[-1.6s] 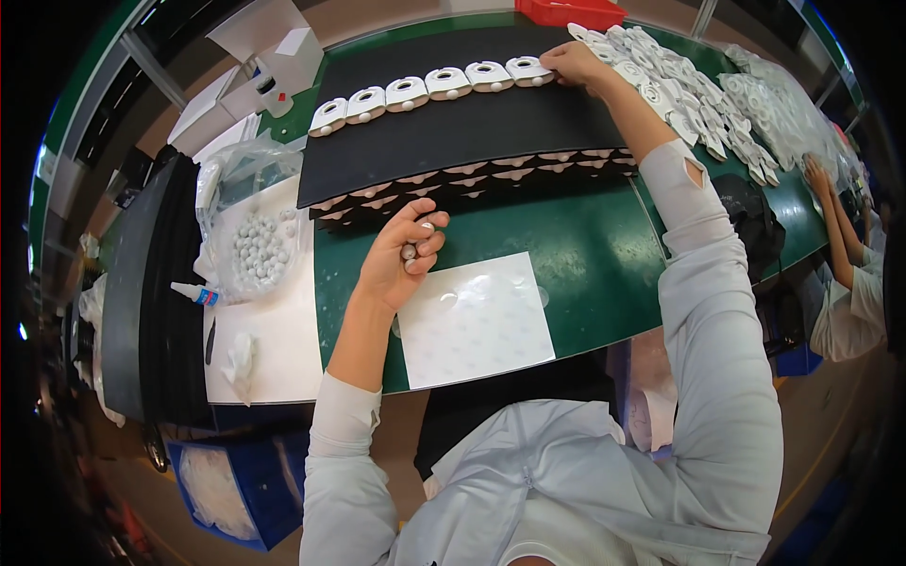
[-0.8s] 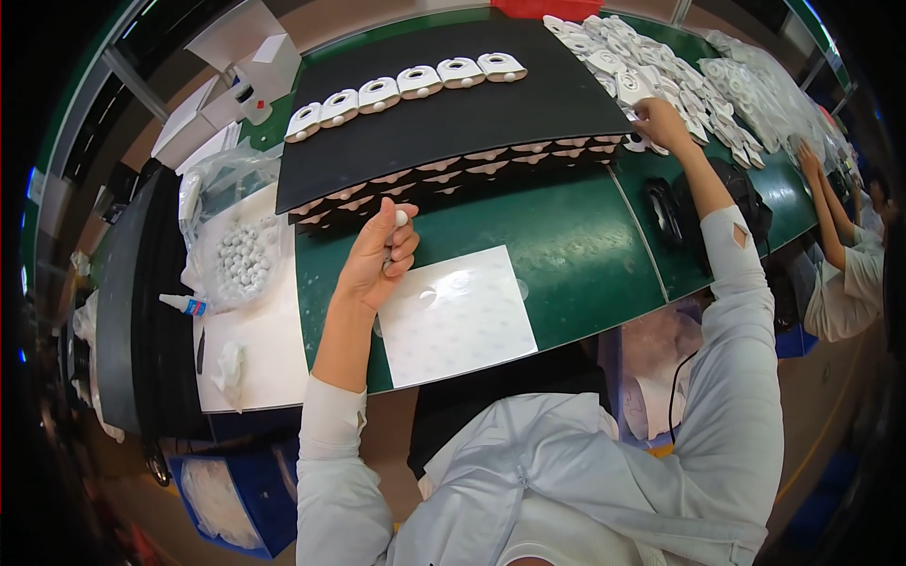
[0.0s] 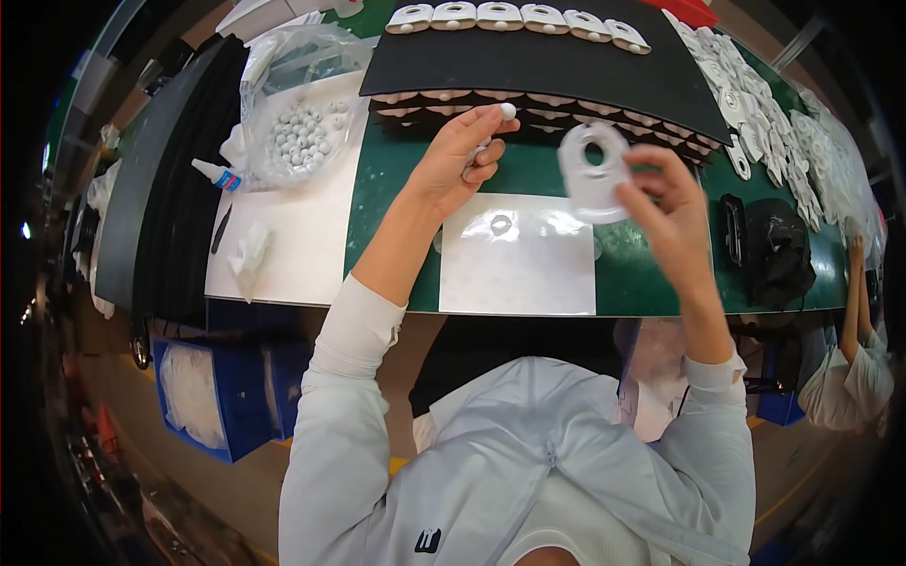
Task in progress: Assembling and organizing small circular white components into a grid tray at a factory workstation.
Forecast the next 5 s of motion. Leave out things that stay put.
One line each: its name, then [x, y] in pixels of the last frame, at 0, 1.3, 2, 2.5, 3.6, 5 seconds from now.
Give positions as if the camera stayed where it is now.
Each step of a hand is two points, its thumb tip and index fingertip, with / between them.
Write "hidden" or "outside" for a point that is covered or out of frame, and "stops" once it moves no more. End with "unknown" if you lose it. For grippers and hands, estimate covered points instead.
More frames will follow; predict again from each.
white plastic housing with round hole: [596, 173] [551, 188] [600, 158] [597, 157] [659, 49] [659, 49]
handful of small white balls: [476, 153] [474, 167] [508, 160] [507, 158] [462, 166] [470, 164]
small white ball: [507, 112] [520, 122] [545, 169] [544, 170] [660, 64] hidden
small white ball: hidden hidden hidden hidden [484, 142] [507, 110]
left hand: [496, 113]/[506, 116] [511, 129]/[519, 109] [547, 172]/[553, 155] [550, 173]/[554, 157] [486, 139]/[496, 120] [500, 116]/[509, 107]
right hand: [623, 188]/[621, 162] [549, 201]/[546, 187] [597, 168]/[588, 154] [594, 167]/[585, 153] [675, 43]/[674, 48] [599, 214]/[602, 200]

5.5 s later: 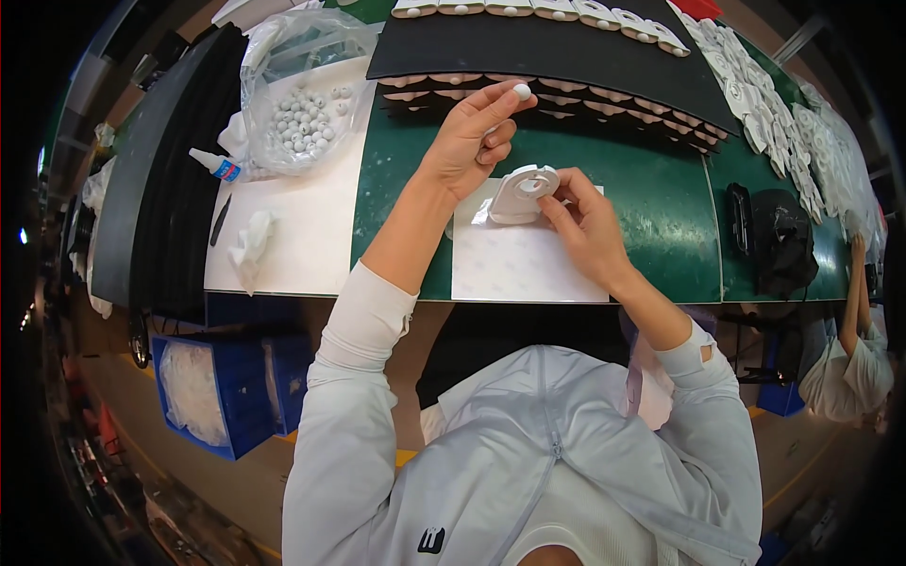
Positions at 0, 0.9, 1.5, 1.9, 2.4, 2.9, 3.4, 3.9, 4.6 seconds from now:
white plastic housing with round hole: [668, 38] [668, 38] [668, 38] [668, 38] [668, 38] [668, 38] [672, 37] [603, 157] [587, 180]
white plastic housing with round hole: [522, 195] [614, 146] [616, 147] [598, 142] [709, 37] [689, 54] stops
handful of small white balls: hidden hidden hidden hidden [483, 151] [485, 151] [487, 154] [515, 166] hidden
small white ball: [521, 92] [549, 125] [564, 146] [558, 171] [656, 99] [699, 69] hidden hidden hidden
left hand: [513, 94]/[524, 88] [544, 135]/[546, 106] [563, 154]/[565, 143] [570, 195]/[560, 148] [515, 117]/[522, 113] [510, 120]/[515, 114] [514, 120]/[523, 115] [542, 106]/[559, 137] [556, 141]/[539, 174]
right hand: [543, 200]/[544, 192] [611, 158]/[603, 139] [618, 155]/[607, 137] [614, 154]/[600, 132] [720, 35]/[722, 32] [705, 47]/[704, 50] [681, 60]/[679, 47] [659, 194]/[641, 174] [651, 207]/[631, 192]

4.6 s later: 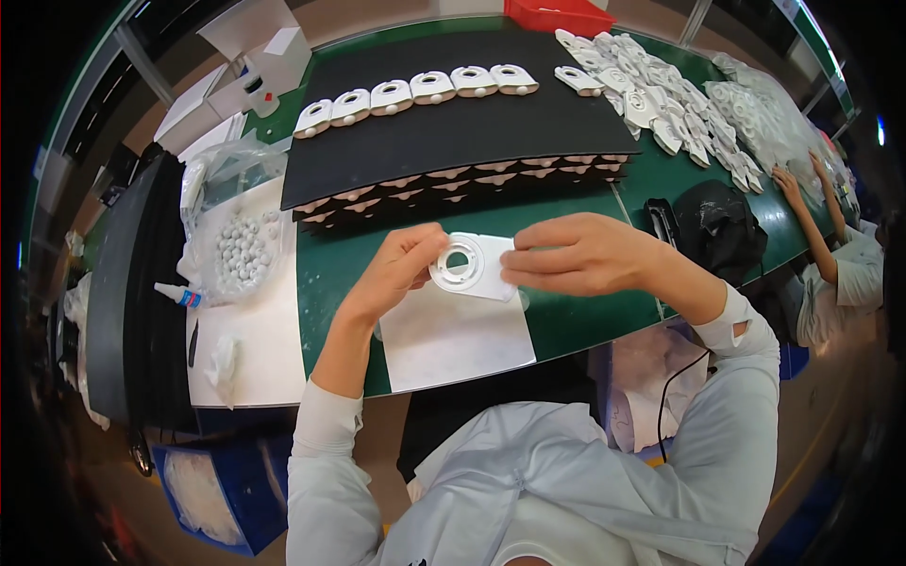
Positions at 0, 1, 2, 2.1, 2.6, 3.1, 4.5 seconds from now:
white plastic housing with round hole: [474, 266] [553, 77] stops
white plastic housing with round hole: hidden hidden hidden hidden [650, 110] [468, 261] [491, 218]
small white ball: hidden [389, 238] [372, 224] [375, 222] [405, 208] [398, 205] [436, 233]
left hand: [443, 235]/[437, 268] [384, 231]/[391, 205] [371, 204]/[388, 205] [371, 202]/[385, 208] [394, 204]/[402, 213] [392, 210]/[402, 191] [435, 245]/[437, 225]
right hand: [544, 269]/[517, 265] [581, 86]/[584, 71] [616, 75]/[612, 71] [626, 87]/[629, 76] [649, 107]/[660, 109] [489, 265]/[481, 258] [495, 229]/[481, 219]

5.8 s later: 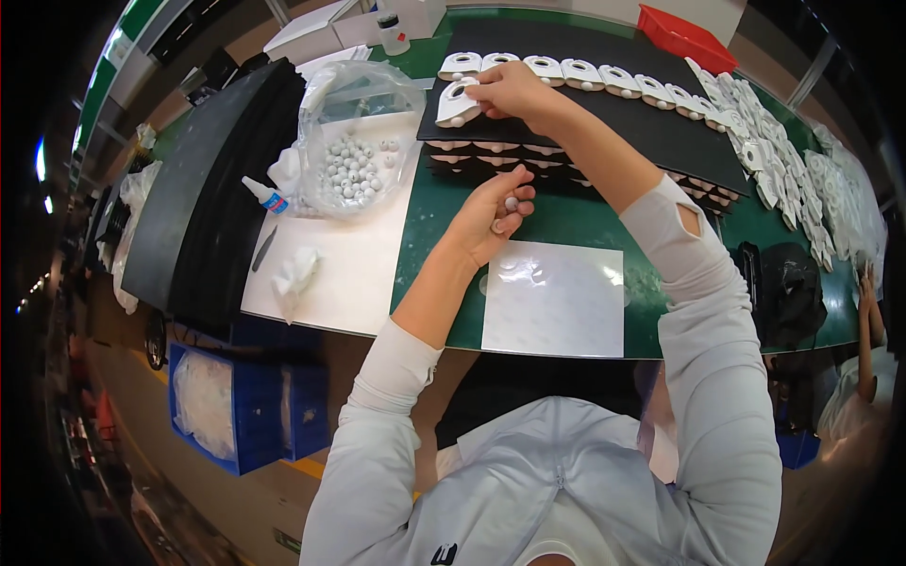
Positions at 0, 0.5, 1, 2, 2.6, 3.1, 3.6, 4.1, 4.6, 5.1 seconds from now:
pile of white plastic housings: [772, 156] [772, 156] [772, 156] [772, 156] [763, 160] [747, 153] [750, 153] [757, 160] [742, 161] [752, 162]
left hand: [522, 167]/[528, 177] [411, 136]/[415, 145] [413, 135]/[420, 141] [450, 118]/[412, 114] [355, 162]/[359, 157] [336, 178]/[336, 169] [332, 177]/[332, 172] [335, 177]/[335, 172] [342, 181]/[350, 179] [349, 174]/[357, 170]
right hand: [464, 91]/[473, 92] [573, 100]/[571, 83] [723, 168]/[735, 170] [780, 196]/[785, 188] [818, 234]/[836, 242] [818, 218]/[821, 218] [799, 189]/[796, 181] [769, 158]/[763, 145] [732, 96]/[750, 93] [749, 123]/[744, 120]

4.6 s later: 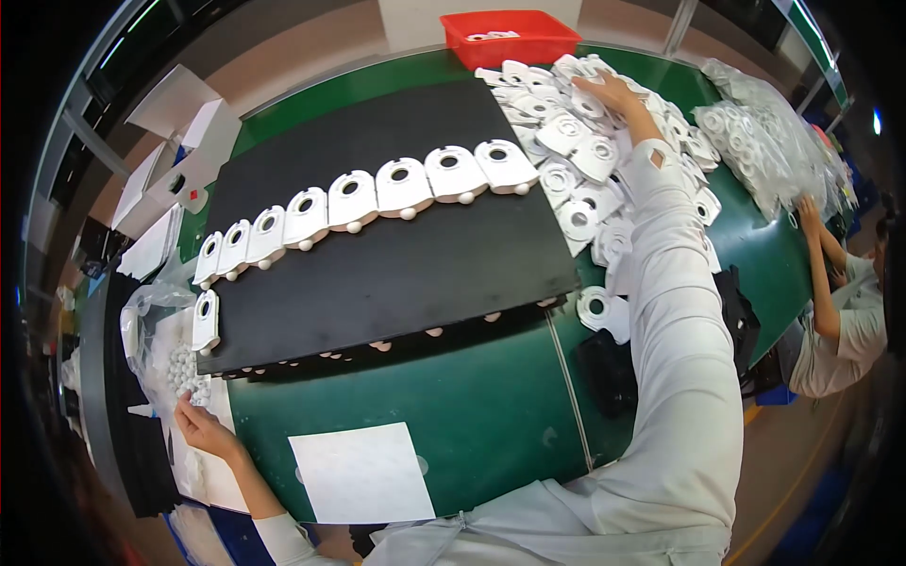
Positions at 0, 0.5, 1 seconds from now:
pile of white plastic housings: [602, 156] [606, 170] [620, 204]
right hand: [565, 82]/[593, 65] [586, 120]/[581, 114] [610, 213]/[610, 159]

